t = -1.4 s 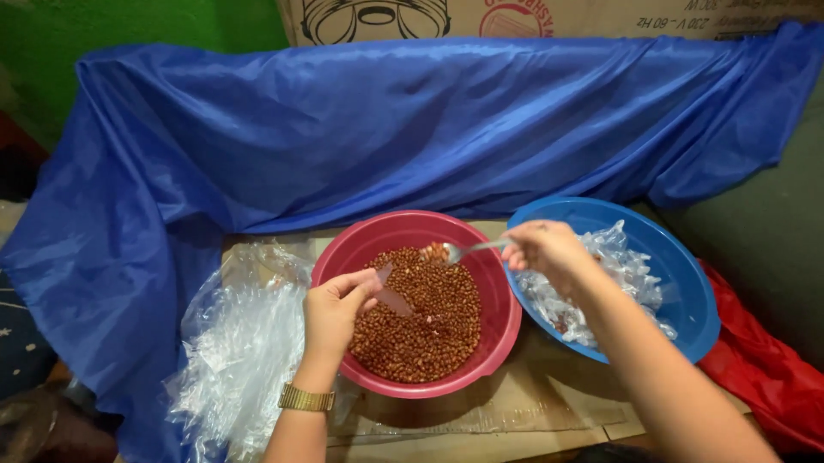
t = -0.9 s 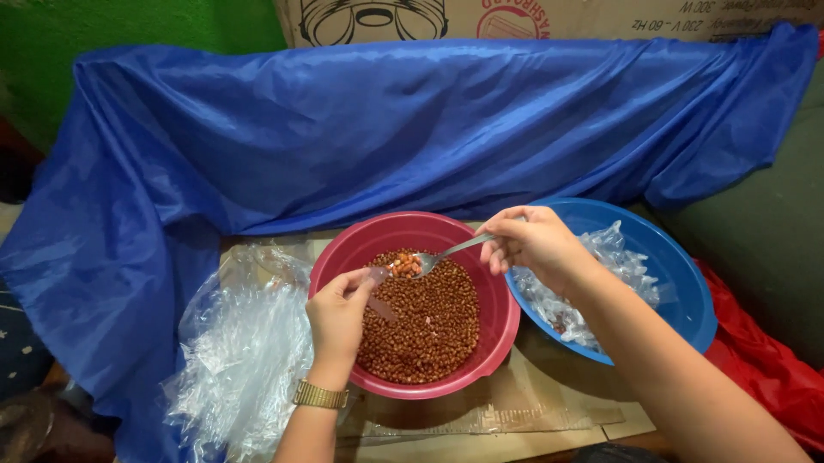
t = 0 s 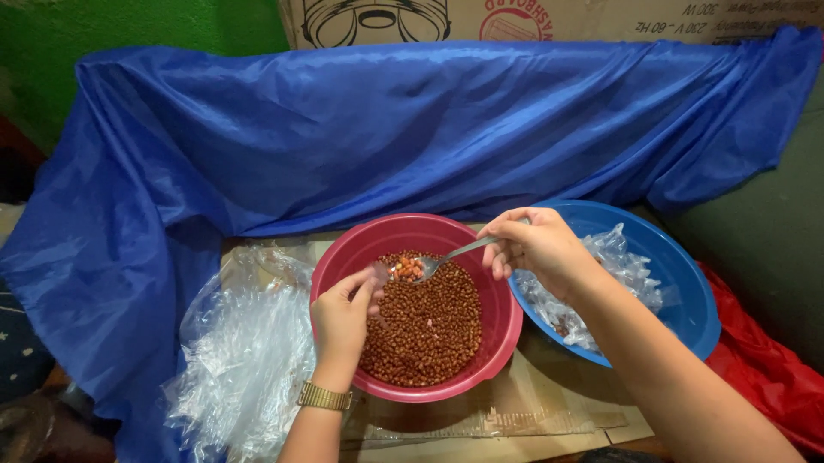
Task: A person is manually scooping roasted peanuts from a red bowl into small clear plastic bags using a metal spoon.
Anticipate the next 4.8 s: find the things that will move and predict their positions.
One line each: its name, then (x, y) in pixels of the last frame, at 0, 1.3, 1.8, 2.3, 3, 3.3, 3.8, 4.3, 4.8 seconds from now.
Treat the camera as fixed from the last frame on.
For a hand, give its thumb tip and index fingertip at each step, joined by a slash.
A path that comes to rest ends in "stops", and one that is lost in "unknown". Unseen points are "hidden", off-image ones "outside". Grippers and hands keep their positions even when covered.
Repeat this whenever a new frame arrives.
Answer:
metal spoon: (457, 252) (453, 243) (481, 287) (467, 347) (452, 327) stops
small clear plastic bag: (380, 301) (419, 323) (424, 319) (426, 324) (429, 329) (421, 326) stops
left hand: (372, 283)/(374, 269) (399, 293)/(399, 286) (404, 282)/(396, 284) (400, 286)/(394, 285) (418, 293)/(413, 293) (417, 293)/(411, 290) (414, 291)/(408, 286) (415, 288)/(408, 281) (417, 288)/(405, 273)
right hand: (486, 228)/(483, 231) (469, 215)/(463, 228) (505, 272)/(498, 282) (488, 337)/(501, 329) (431, 290)/(427, 284) (427, 290)/(429, 286) (427, 283)/(429, 284) (435, 283)/(431, 278) (427, 275)/(427, 272)

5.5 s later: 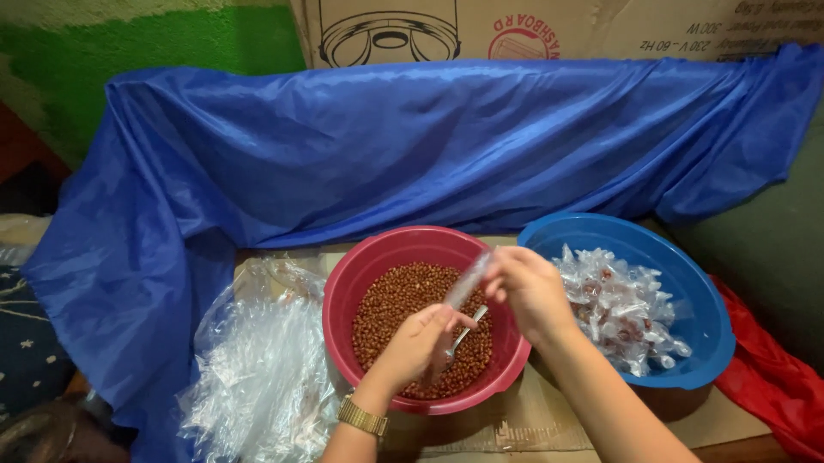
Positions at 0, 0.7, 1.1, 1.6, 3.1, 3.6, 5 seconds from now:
small clear plastic bag: (456, 298) (465, 348) (470, 328) (465, 356) (458, 348) (477, 397) (467, 318)
left hand: (452, 310)/(474, 329) (470, 357)/(453, 372) (461, 331)/(468, 328) (457, 330)/(475, 332) (458, 357)/(456, 364) (482, 400)/(487, 389) (457, 321)/(467, 316)
right hand: (490, 263)/(487, 264) (490, 347)/(487, 357) (451, 370)/(436, 379) (439, 376)/(442, 386) (458, 335)/(467, 356) (462, 387)/(458, 391) (460, 327)/(468, 335)

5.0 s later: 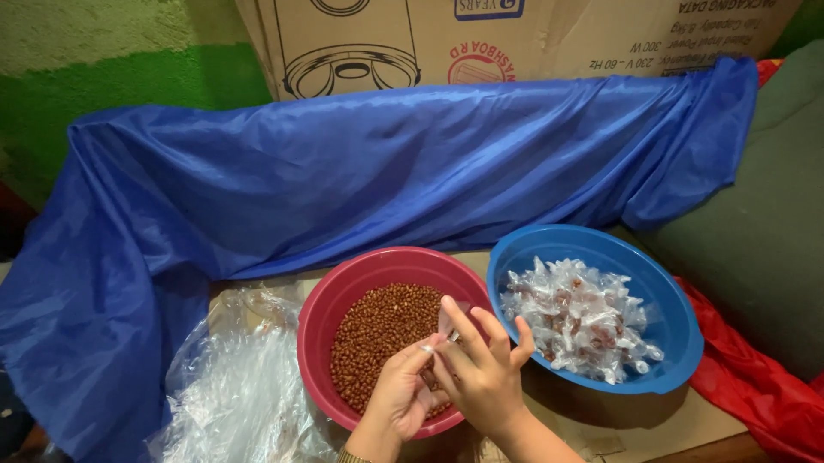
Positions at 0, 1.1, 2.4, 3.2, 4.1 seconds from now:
small clear plastic bag: (442, 337) (438, 353) (389, 343) (398, 351) (398, 351)
left hand: (435, 340)/(445, 334) (433, 344)/(426, 332) (393, 348)/(377, 313) (368, 324)/(368, 297) (270, 395)/(269, 396)
right hand: (434, 347)/(444, 355) (437, 349)/(439, 355) (455, 345)/(465, 353) (455, 422)/(445, 399) (457, 425)/(439, 400)

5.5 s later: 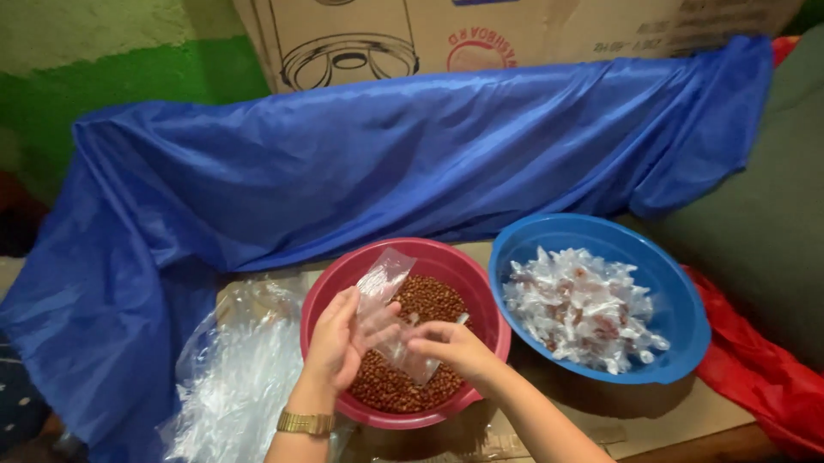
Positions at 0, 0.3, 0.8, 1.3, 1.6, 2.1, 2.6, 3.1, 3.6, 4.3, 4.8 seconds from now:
metal spoon: hidden hidden hidden (438, 351) (448, 358) (458, 346) (448, 322) (446, 306) (454, 304) stops
small clear plastic bag: (391, 313) (404, 336) (415, 334) (388, 336) (378, 333) (379, 332) (373, 340) (374, 356) (392, 355) (393, 356) (411, 362)
left hand: (358, 291)/(363, 295) (384, 314)/(391, 317) (414, 330)/(424, 320) (396, 328)/(387, 334) (386, 323)/(380, 320) (375, 318)/(377, 306) (371, 321)/(367, 319) (378, 325)/(370, 323) (400, 335)/(399, 334) (394, 332)/(394, 331) (416, 343)/(415, 332)
right hand: (409, 346)/(404, 342) (428, 314)/(417, 313) (423, 332)/(419, 335) (444, 337)/(430, 334) (460, 336)/(452, 330) (466, 332)/(462, 338) (458, 320)/(465, 314) (456, 304)/(467, 301) (466, 301)/(475, 298) (473, 301)/(484, 298) (470, 296)/(475, 298)

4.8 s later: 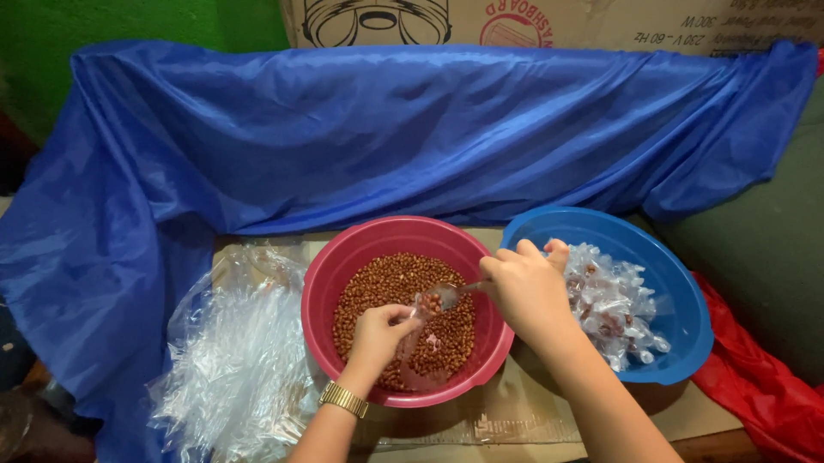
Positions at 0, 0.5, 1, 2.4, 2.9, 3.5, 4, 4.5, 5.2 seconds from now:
metal spoon: (469, 288) (481, 297) (460, 333) (450, 358) (437, 348) stops
small clear plastic bag: (416, 342) (423, 336) (410, 337) (403, 331) (408, 338) (426, 335) (419, 310) (453, 281) (429, 316)
left hand: (423, 324)/(422, 313) (421, 312)/(423, 298) (412, 299)/(416, 285) (397, 290)/(402, 284) (409, 296)/(414, 294) (424, 315)/(425, 309) (447, 330)/(442, 301) (444, 312)/(463, 331) (434, 320)/(420, 334)
right hand: (484, 282)/(489, 284) (510, 279)/(505, 286) (467, 323)/(477, 327) (456, 354)/(457, 346) (429, 305)/(426, 303) (437, 295)/(443, 291) (421, 303)/(413, 294) (473, 252)/(480, 242) (438, 303)/(429, 302)

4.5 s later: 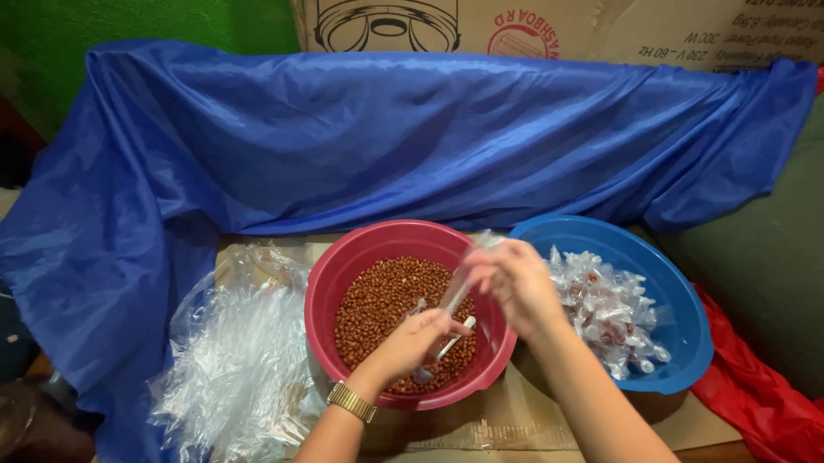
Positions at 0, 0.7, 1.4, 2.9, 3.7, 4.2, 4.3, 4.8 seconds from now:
small clear plastic bag: (458, 286) (433, 320) (433, 343) (447, 267) (449, 264) (431, 278) (430, 278) (439, 300)
left hand: (449, 316)/(467, 335) (438, 324)/(424, 337) (444, 334)/(448, 323) (432, 279)/(441, 274) (432, 282)/(442, 276) (439, 289)/(442, 286) (434, 289)/(441, 285) (443, 322)/(443, 311)
right hand: (479, 257)/(486, 248) (443, 307)/(434, 305) (430, 326)/(427, 330) (430, 294)/(435, 303) (431, 295)/(428, 298) (442, 290)/(446, 291) (442, 292)/(441, 287) (453, 294)/(454, 298)

